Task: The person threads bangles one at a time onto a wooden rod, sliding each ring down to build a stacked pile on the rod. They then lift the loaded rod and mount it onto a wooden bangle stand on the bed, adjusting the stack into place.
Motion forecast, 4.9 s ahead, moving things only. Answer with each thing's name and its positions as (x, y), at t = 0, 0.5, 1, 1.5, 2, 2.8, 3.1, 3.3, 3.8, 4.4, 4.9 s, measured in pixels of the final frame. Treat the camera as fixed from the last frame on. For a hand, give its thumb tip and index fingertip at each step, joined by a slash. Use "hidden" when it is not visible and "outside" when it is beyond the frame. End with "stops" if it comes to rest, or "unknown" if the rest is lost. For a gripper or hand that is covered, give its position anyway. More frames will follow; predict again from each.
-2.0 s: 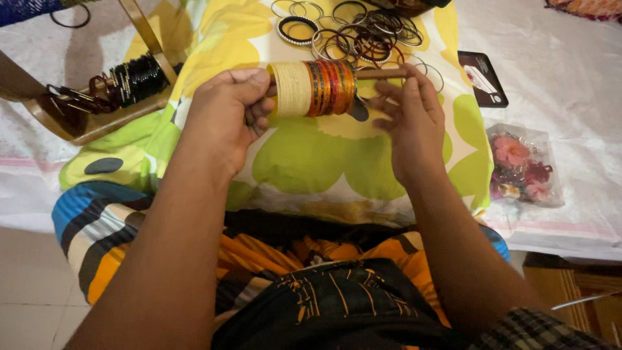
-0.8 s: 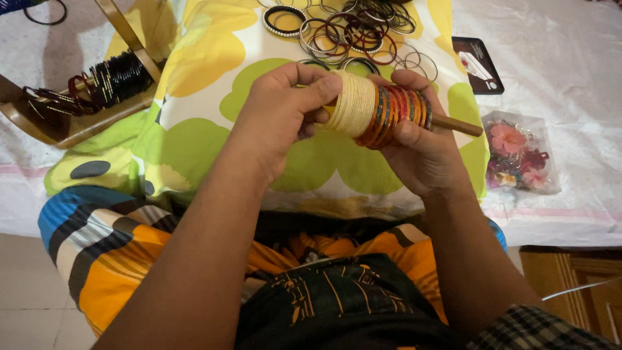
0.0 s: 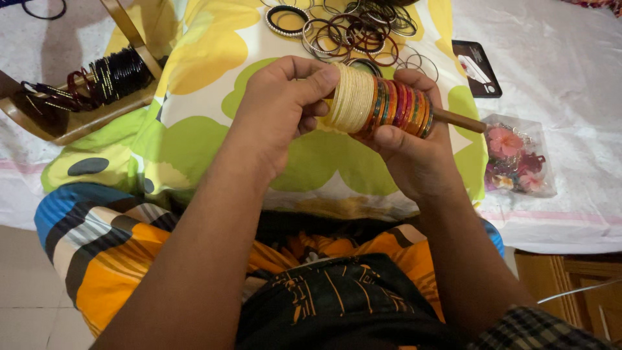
wooden rod with stacked bangles: (377, 104) (364, 93) (352, 106) (391, 107) outside outside outside outside outside outside outside
bunch of maroon bangles: (358, 37) (358, 37) (358, 37) (358, 37) (358, 37) (358, 37) outside outside outside outside outside
left hand: (333, 71)/(328, 77) (319, 60)/(317, 66) (306, 64)/(299, 69) (347, 67)/(329, 68) outside outside outside outside outside outside outside
right hand: (384, 130)/(401, 74) (434, 97)/(407, 63) (442, 109)/(425, 100) (494, 94)/(437, 67) outside outside outside outside outside outside outside

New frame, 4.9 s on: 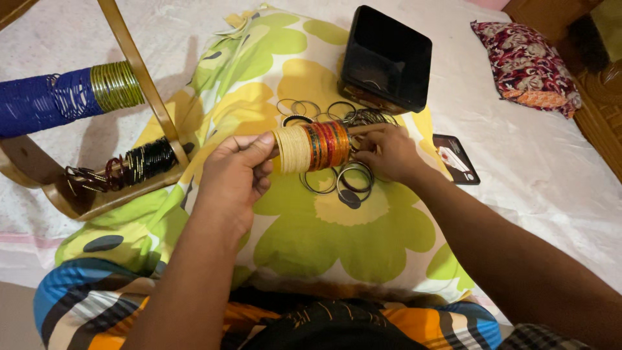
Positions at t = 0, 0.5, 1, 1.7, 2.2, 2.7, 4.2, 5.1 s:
wooden rod with stacked bangles: (313, 146) (319, 147) (337, 158) (341, 168) (338, 169) (332, 167) (308, 157) (312, 152)
bunch of maroon bangles: (363, 142) (376, 133) (403, 139) (381, 154) (379, 162) (364, 164) (345, 148) (342, 148)
left hand: (267, 137)/(266, 142) (272, 138)/(269, 143) (294, 143)/(290, 148) (302, 154)/(295, 161) (296, 155)/(290, 163) (292, 152)/(286, 158) (263, 144)/(260, 150) (268, 139)/(263, 147)
right hand: (358, 157)/(364, 152) (399, 127)/(394, 131) (417, 139)/(417, 145) (399, 164)/(401, 153) (401, 154)/(392, 144) (375, 170)/(369, 141) (385, 146)/(372, 141) (379, 139)/(377, 137)

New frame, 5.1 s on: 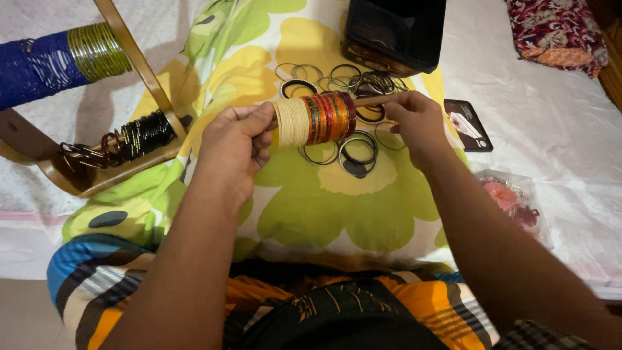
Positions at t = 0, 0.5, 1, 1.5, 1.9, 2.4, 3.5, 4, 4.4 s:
wooden rod with stacked bangles: (316, 118) (314, 116) (319, 120) (331, 125) (323, 120) (315, 110) (330, 133) (328, 141) (323, 146)
bunch of maroon bangles: (348, 113) (346, 109) (352, 116) (365, 121) (357, 116) (345, 104) (363, 130) (361, 137) (357, 143)
maroon bangle: hidden (387, 102) (397, 105) (371, 121) hidden hidden hidden hidden hidden
maroon bangle: hidden hidden hidden hidden hidden (389, 92) (373, 128) (368, 137) hidden
left hand: (268, 105)/(263, 115) (266, 105)/(262, 111) (271, 105)/(266, 115) (282, 108)/(277, 116) (277, 105)/(272, 113) (269, 100)/(266, 106) (282, 121)/(276, 127) (282, 126)/(275, 134) (276, 135)/(272, 142)
right hand: (388, 104)/(386, 102) (383, 97)/(384, 99) (421, 101)/(412, 99) (379, 119)/(371, 101) (413, 96)/(398, 97) (384, 94)/(389, 97) (389, 138)/(382, 108) (374, 143)/(366, 111) (382, 148)/(373, 122)

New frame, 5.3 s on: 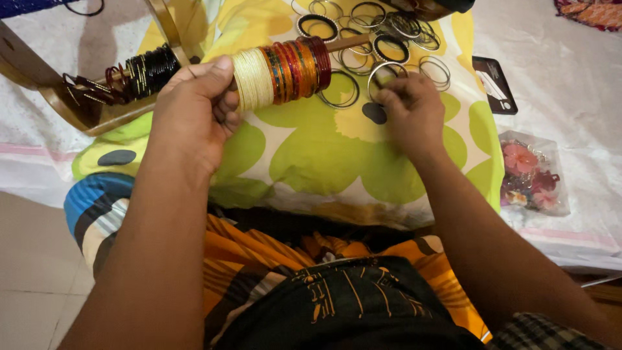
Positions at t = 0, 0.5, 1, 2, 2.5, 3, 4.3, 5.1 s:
wooden rod with stacked bangles: (282, 72) (288, 70) (302, 76) (327, 77) (328, 80) (302, 50) (331, 50) (289, 47)
bunch of maroon bangles: (319, 63) (325, 62) (338, 68) (366, 72) (365, 75) (341, 42) (370, 44) (329, 38)
silver beaded bangle: (387, 81) (382, 82) (432, 59) (389, 64) (375, 77) (350, 46) (376, 48) (339, 41)
silver beaded bangle: (391, 49) (391, 49) (391, 49) (391, 49) (391, 49) (379, 49) (384, 44) (344, 36)
left hand: (224, 59)/(223, 69) (231, 61)/(233, 67) (247, 65)/(246, 76) (276, 57)/(270, 70) (276, 57)/(268, 71) (245, 33)/(240, 41) (274, 25)/(266, 37) (228, 31)/(221, 40)
right hand: (382, 97)/(387, 89) (373, 107)/(387, 88) (441, 70)/(426, 78) (402, 72)/(391, 68) (391, 83)/(369, 75) (363, 48)/(358, 39) (396, 40)/(387, 18) (376, 51)/(370, 46)

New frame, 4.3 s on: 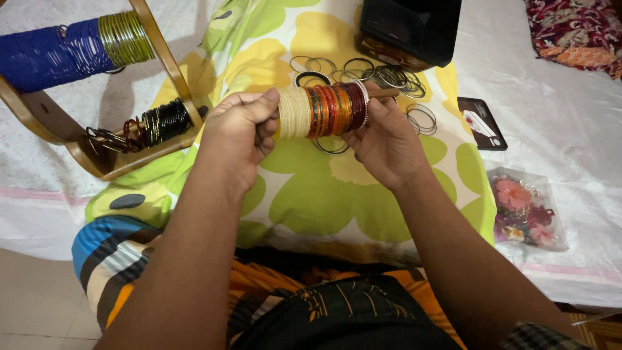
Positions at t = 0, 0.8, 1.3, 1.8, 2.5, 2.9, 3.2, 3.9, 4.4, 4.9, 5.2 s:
wooden rod with stacked bangles: (322, 110) (286, 107) (286, 100) (291, 87) (298, 87) (312, 93) (325, 95) (333, 100) (325, 105) (294, 96) (280, 80)
bunch of maroon bangles: (355, 105) (320, 100) (319, 93) (321, 79) (328, 80) (345, 87) (357, 90) (365, 96) (355, 102) (323, 89) (307, 73)
silver beaded bangle: (363, 104) (328, 98) (326, 92) (328, 77) (337, 78) (354, 86) (367, 89) hidden hidden hidden hidden
silver beaded bangle: (367, 104) (332, 98) (330, 91) (333, 76) (340, 77) (358, 85) (371, 89) hidden hidden hidden hidden
few silver bangles: hidden hidden (385, 75) (382, 72) (368, 53) (400, 59) (406, 76) (385, 93) (371, 100) (334, 81) (316, 62)
left hand: (273, 92)/(266, 100) (234, 97)/(228, 104) (234, 89)/(229, 96) (241, 78)/(235, 85) (251, 75)/(245, 82) (263, 80)/(257, 86) (275, 80)/(270, 87) (283, 84)/(279, 90) (275, 89)/(271, 97) (246, 87)/(241, 93) (232, 72)/(229, 78)
right hand: (377, 101)/(369, 81) (364, 103)/(359, 98) (348, 101)/(354, 102) (358, 84)/(359, 69) (373, 53)/(371, 53) (418, 51)/(405, 54) (424, 70)/(411, 65) (397, 97)/(391, 77) (387, 99)/(369, 74) (356, 72)/(352, 72) (331, 85)/(324, 77)

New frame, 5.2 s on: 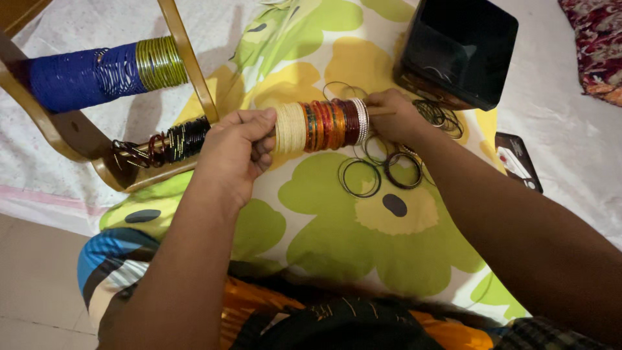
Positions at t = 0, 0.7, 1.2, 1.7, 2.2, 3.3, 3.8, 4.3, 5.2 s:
wooden rod with stacked bangles: (320, 125) (349, 147) (356, 151) (367, 160) (378, 166) (368, 144) (375, 154) (380, 151) (370, 122)
bunch of maroon bangles: (350, 122) (382, 144) (390, 150) (401, 160) (412, 168) (401, 142) (409, 153) (415, 151) (399, 120)
few silver bangles: (364, 120) (401, 148) (413, 157) (426, 170) hidden hidden hidden hidden hidden
silver bangle: hidden (428, 126) (437, 131) (459, 139) (428, 166) (420, 142) (431, 154) (437, 151) (419, 119)
dark metal bangle: hidden hidden hidden hidden hidden (454, 136) (463, 121) (447, 147) hidden
left hand: (271, 114)/(266, 119) (298, 130)/(292, 135) (303, 136)/(296, 140) (313, 140)/(307, 146) (324, 142)/(317, 148) (317, 127)/(311, 132) (318, 141)/(316, 139) (326, 128)/(317, 137) (320, 103)/(314, 111)
right hand: (366, 119)/(360, 110) (423, 136)/(421, 131) (439, 139)/(440, 137) (480, 143)/(465, 139) (443, 170)/(429, 142) (452, 145)/(456, 145) (493, 119)/(467, 120) (475, 156)/(450, 145) (464, 64)/(463, 62)

